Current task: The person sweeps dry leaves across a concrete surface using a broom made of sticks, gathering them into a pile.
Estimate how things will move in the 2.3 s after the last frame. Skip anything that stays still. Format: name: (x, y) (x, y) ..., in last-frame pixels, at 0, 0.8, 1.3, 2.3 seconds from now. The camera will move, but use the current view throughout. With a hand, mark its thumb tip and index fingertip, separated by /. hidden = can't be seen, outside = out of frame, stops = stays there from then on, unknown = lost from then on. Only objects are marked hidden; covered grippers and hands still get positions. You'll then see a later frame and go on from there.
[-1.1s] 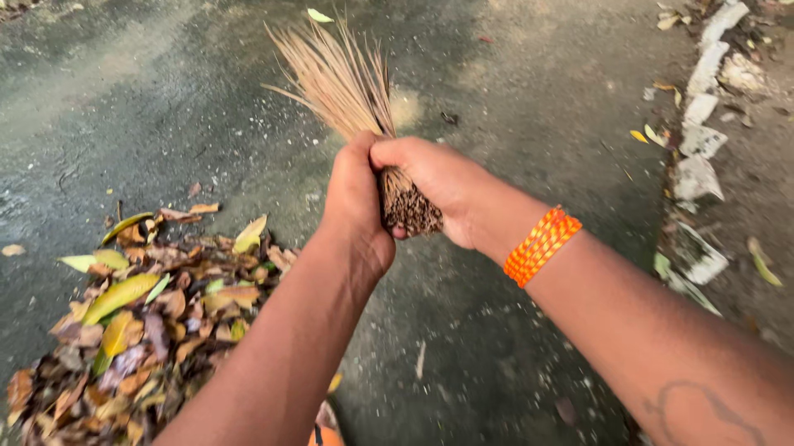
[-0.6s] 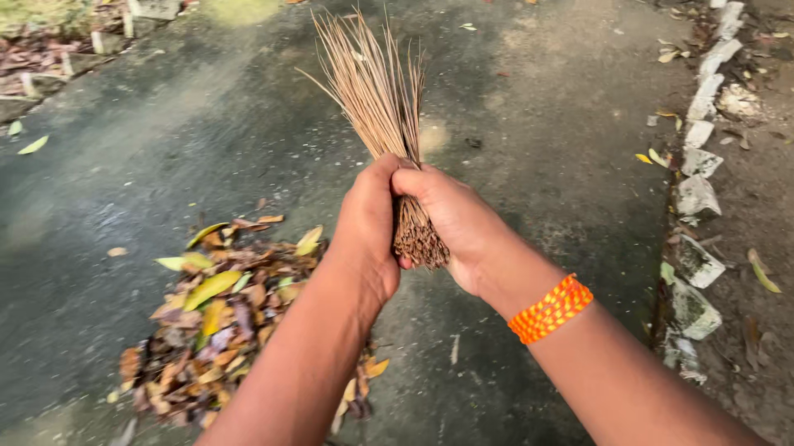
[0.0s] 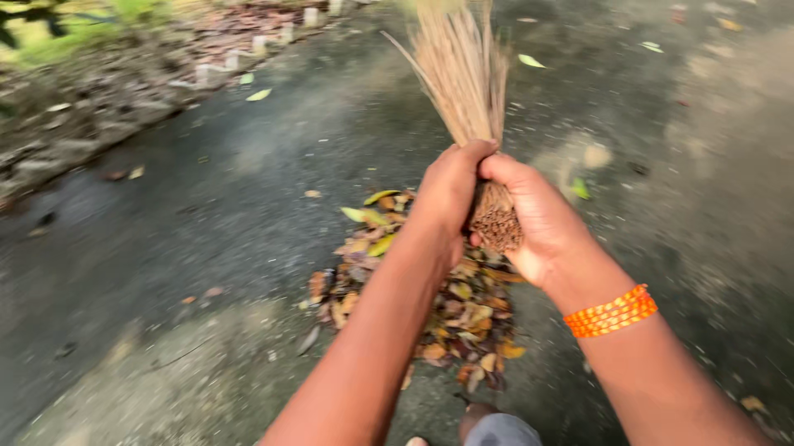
stick broom: (474, 119) outside outside outside
left hand: (487, 141)/(494, 159) outside outside outside
right hand: (484, 161)/(466, 170) outside outside outside

